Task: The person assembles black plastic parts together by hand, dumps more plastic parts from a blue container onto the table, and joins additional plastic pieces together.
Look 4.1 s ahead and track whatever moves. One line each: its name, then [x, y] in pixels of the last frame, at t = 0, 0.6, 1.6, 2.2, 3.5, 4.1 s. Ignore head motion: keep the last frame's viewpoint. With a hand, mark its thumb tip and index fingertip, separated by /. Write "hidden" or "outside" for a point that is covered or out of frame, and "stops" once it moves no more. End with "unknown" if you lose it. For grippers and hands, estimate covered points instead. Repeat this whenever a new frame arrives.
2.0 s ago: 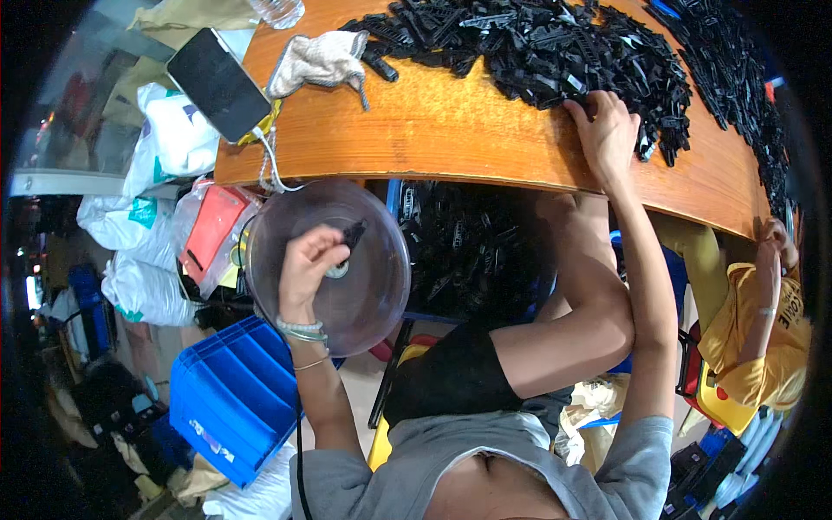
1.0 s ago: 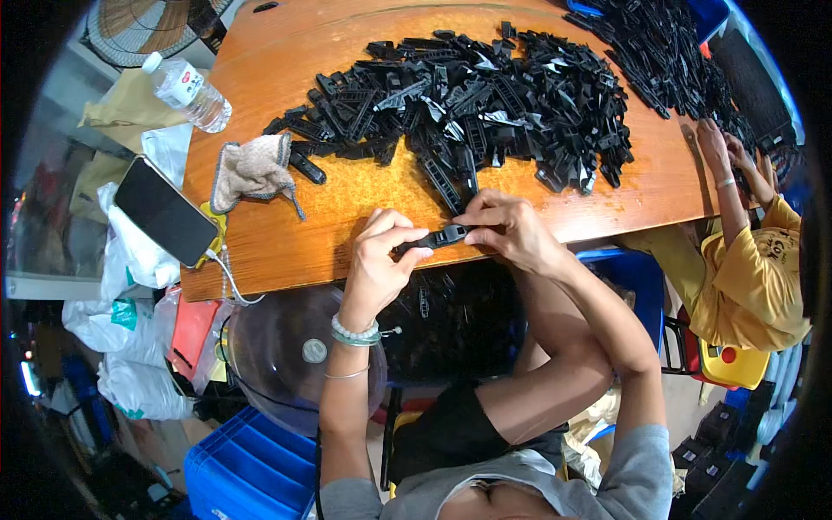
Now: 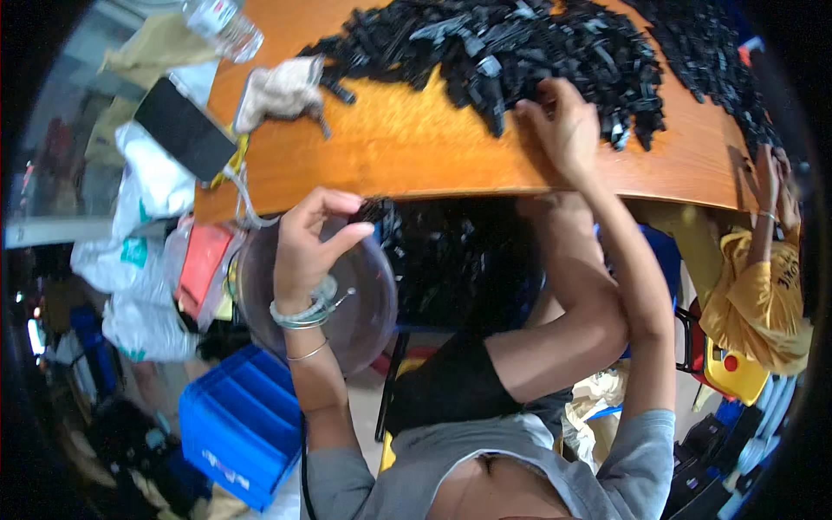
long black plastic part: [369, 212] [418, 200] [473, 179] hidden hidden hidden
small black plastic clip: hidden [538, 92] [492, 179] hidden hidden hidden
long black plastic part: hidden hidden hidden [421, 173] [440, 169] [431, 172]
left hand: [366, 229]/[351, 209] [426, 205]/[408, 196] [477, 179]/[471, 157] [417, 190]/[411, 193] [440, 173]/[432, 157] [416, 178]/[409, 163]
right hand: [525, 100]/[542, 89] [539, 97]/[540, 76] [504, 194]/[497, 173] [498, 109]/[500, 93] [469, 183]/[477, 163] [474, 182]/[468, 155]

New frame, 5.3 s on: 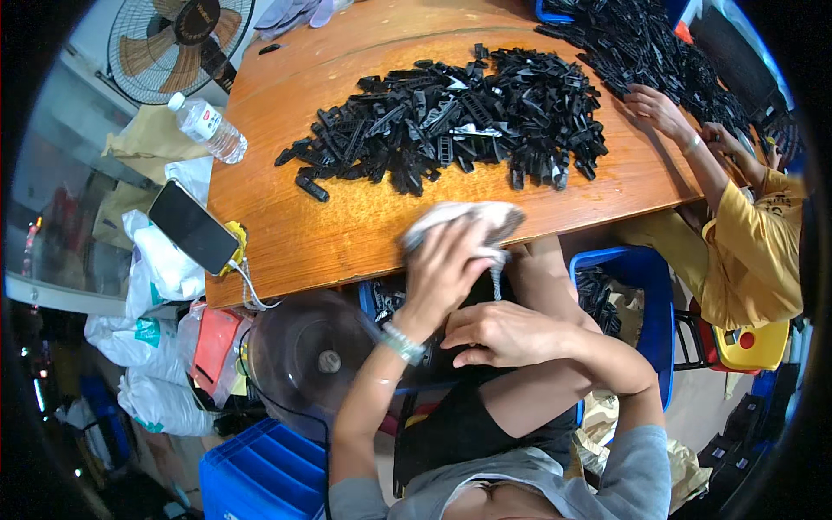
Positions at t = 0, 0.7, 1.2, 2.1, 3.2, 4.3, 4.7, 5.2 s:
beige cloth rag: [465, 224] [464, 175] [275, 177] [264, 211] stops
long black plastic part: hidden hidden hidden [318, 179] [425, 244] hidden hidden hidden
small black plastic clip: hidden hidden [496, 171] [466, 219] [451, 238] hidden hidden hidden
long black plastic part: hidden hidden hidden [357, 196] [357, 196] [365, 207] [335, 337] [410, 242]
small black plastic clip: hidden hidden hidden hidden hidden hidden [464, 194] [449, 225]
left hand: [487, 260]/[478, 220] [478, 179]/[464, 173] [251, 169]/[273, 172] [324, 182]/[310, 170] [418, 253]/[413, 238] [362, 207]/[357, 213] [331, 349]/[326, 341] [411, 252]/[399, 236]
right hand: [460, 363]/[458, 348] [500, 239]/[496, 239] [502, 175]/[503, 169] [473, 226]/[473, 212] [462, 246]/[456, 230] [474, 167]/[486, 159] [464, 206]/[469, 191] [452, 237]/[452, 224]

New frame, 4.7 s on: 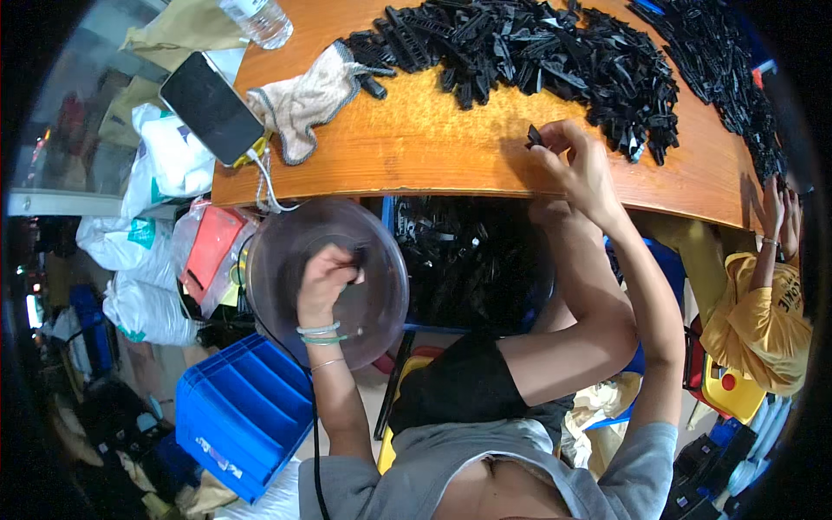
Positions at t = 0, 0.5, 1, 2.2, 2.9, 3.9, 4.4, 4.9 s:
long black plastic part: [356, 260] [472, 169] [473, 168] hidden hidden hidden hidden hidden
small black plastic clip: [534, 136] [510, 164] [490, 171] hidden hidden hidden hidden hidden
long black plastic part: hidden hidden hidden hidden hidden [348, 272] [423, 226] [502, 186]
small black plastic clip: hidden hidden hidden hidden [574, 129] [559, 153] [522, 186] [528, 186]
left hand: [347, 273]/[342, 262] [465, 181]/[458, 161] [477, 181]/[474, 164] [463, 72]/[447, 43] [479, 97]/[490, 76] [354, 277]/[345, 267] [432, 235]/[419, 216] [486, 190]/[489, 173]
right hand: [533, 149]/[539, 135] [511, 177]/[512, 164] [503, 180]/[499, 164] [559, 112]/[560, 99] [564, 133]/[570, 123] [570, 160]/[553, 140] [523, 196]/[515, 177] [533, 195]/[531, 176]

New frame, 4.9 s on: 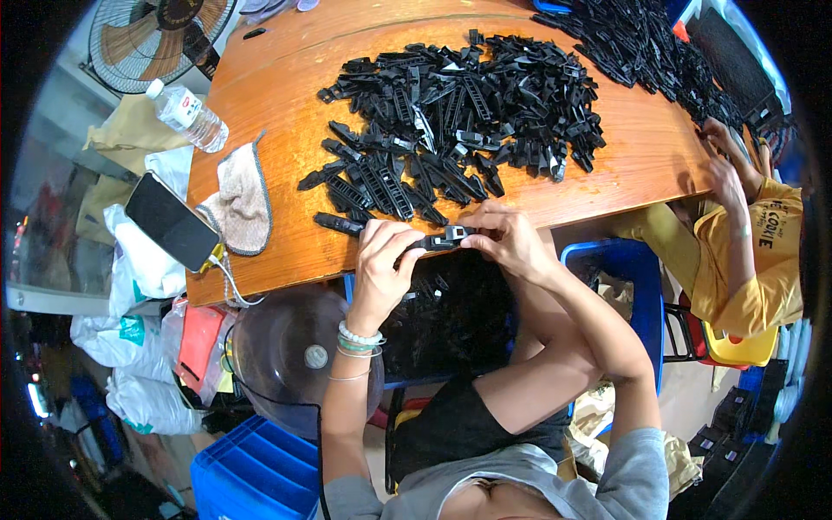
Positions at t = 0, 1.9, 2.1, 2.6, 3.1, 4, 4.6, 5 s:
long black plastic part: [339, 225] [362, 250] [337, 297] [362, 307] [434, 238] hidden hidden hidden
small black plastic clip: hidden [481, 201] [489, 196] [502, 192] [467, 235] hidden hidden hidden
long black plastic part: hidden hidden hidden hidden hidden [425, 209] [447, 208] [444, 225]
left hand: [417, 249]/[415, 233] [351, 265]/[344, 253] [328, 308]/[322, 295] [358, 314]/[350, 306] [420, 251]/[416, 238] [414, 246]/[412, 229] [437, 214]/[439, 205] [433, 229]/[429, 213]
right hand: [464, 241]/[459, 223] [488, 201]/[494, 194] [493, 202]/[500, 195] [504, 204]/[509, 192] [471, 248]/[470, 228] [449, 251]/[452, 237] [487, 162]/[488, 156] [499, 182]/[494, 172]

